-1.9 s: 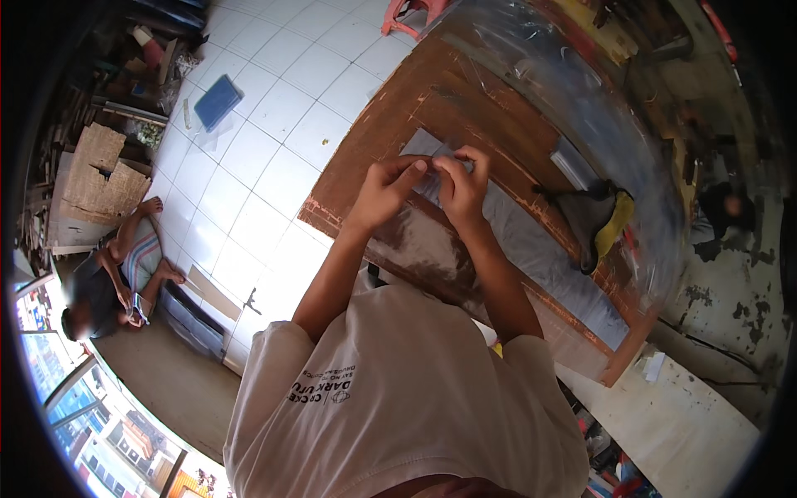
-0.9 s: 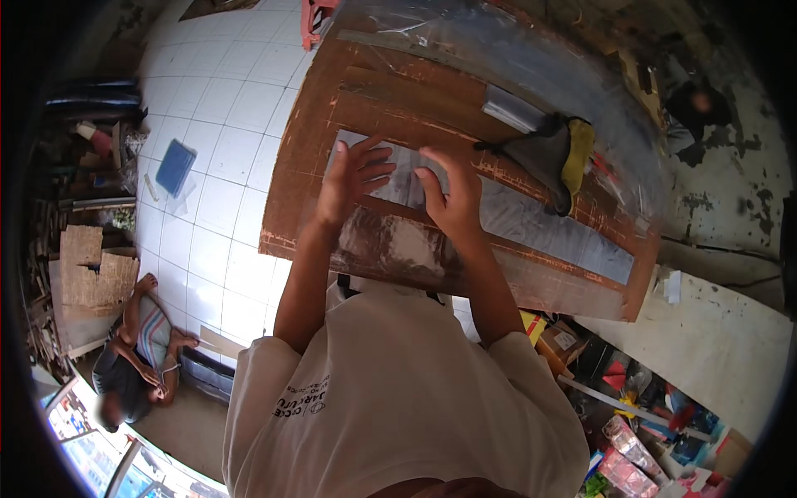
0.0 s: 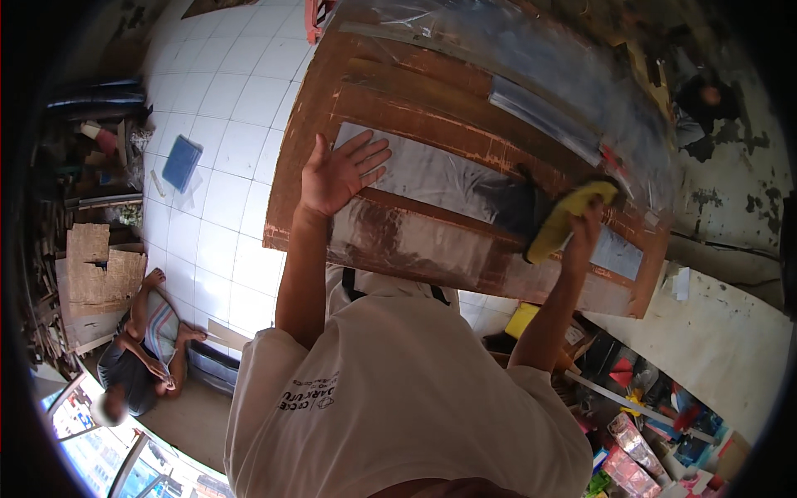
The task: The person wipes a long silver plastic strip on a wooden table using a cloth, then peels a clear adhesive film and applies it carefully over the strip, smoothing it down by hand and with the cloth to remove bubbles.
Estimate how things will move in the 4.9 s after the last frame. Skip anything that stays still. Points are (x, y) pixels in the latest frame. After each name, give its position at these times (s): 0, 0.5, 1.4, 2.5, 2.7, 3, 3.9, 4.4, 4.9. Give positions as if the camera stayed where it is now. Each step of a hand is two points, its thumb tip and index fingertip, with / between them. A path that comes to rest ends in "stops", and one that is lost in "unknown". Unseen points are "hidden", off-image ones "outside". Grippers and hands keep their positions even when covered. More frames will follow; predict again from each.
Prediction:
yellow and grey cloth: (558, 217) (421, 167) (538, 220) (623, 257) (628, 262) (624, 257) (585, 163) (595, 166) (595, 166)
long clear plastic film: (486, 197) (500, 204) (506, 207) (536, 216) (538, 218) (522, 211) (506, 200) (521, 219) (561, 272)
left hand: (318, 133)/(374, 136) (310, 140)/(377, 137) (332, 144)/(337, 133) (302, 142)/(302, 131) (304, 143)/(303, 132) (311, 150)/(310, 139) (356, 138)/(341, 123) (484, 274)/(502, 272) (477, 399)/(462, 403)
right hand: (573, 217)/(577, 198) (373, 169)/(388, 137) (518, 208)/(542, 193) (618, 241)/(632, 245) (630, 247)/(639, 252) (625, 246)/(636, 249) (618, 148)/(630, 149) (504, 212)/(496, 185) (585, 245)/(584, 238)

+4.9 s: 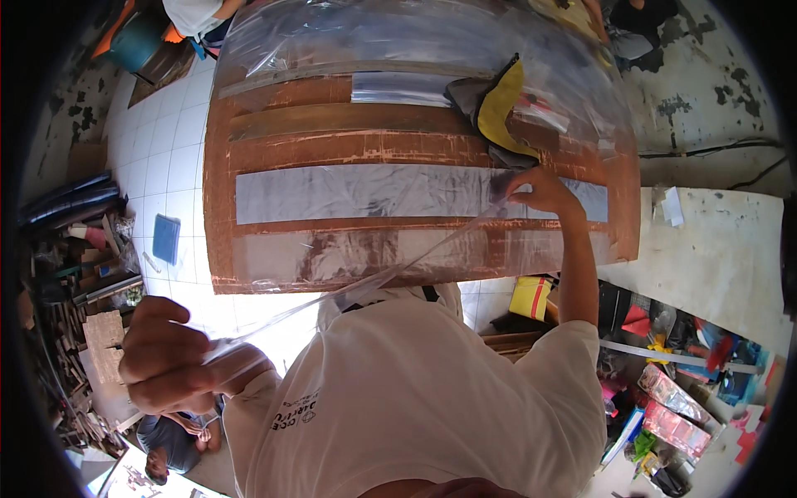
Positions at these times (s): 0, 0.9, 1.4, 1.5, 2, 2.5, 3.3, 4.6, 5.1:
yellow and grey cloth: (496, 112) (496, 112) (496, 112) (496, 112) (496, 112) (496, 112) (466, 118) (344, 184) (369, 174)
long clear plastic film: (430, 247) (380, 207) (403, 174) (415, 176) (427, 184) (421, 188) (386, 186) (390, 189) (408, 186)
left hand: (212, 379)/(198, 378) (105, 280)/(99, 261) (138, 229)/(134, 219) (160, 214)/(156, 205) (227, 212)/(227, 201) (249, 214)/(242, 201) (216, 219)/(254, 188) (245, 207)/(269, 175) (241, 205)/(261, 179)
right hand: (514, 201)/(512, 194) (549, 197)/(550, 192) (596, 161)/(597, 159) (616, 164)/(616, 162) (617, 198)/(622, 188) (600, 179)/(607, 175) (475, 154)/(486, 136) (318, 198)/(340, 170) (329, 193)/(349, 164)

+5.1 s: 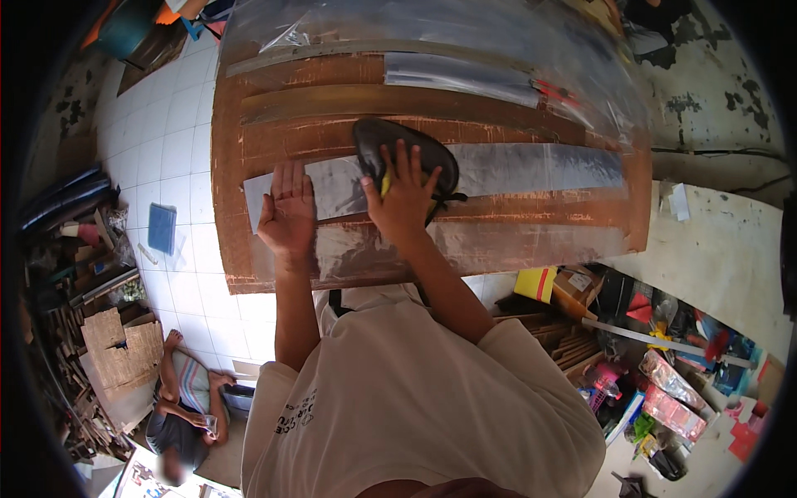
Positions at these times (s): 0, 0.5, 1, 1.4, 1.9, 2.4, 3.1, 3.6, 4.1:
yellow and grey cloth: (406, 162) (494, 167) (568, 172) (603, 175) (638, 189) (559, 123) (479, 75) stops
long clear plastic film: (448, 177) (453, 179) (489, 171) (465, 171) (469, 171) (461, 177) (401, 246) (415, 228) (456, 243)
long silver plastic strip: (463, 169) (438, 176) (463, 169) (441, 171) stops
left hand: (262, 194)/(283, 164) (262, 191)/(275, 164) (254, 192)/(262, 166) unknown
right hand: (363, 181)/(384, 150) (466, 160)/(496, 148) (563, 148)/(580, 154) (606, 153)/(618, 162) (641, 195)/(637, 205) (594, 109)/(583, 104) (527, 182)/(523, 176) (622, 201)/(624, 204) (621, 237)/(622, 234)

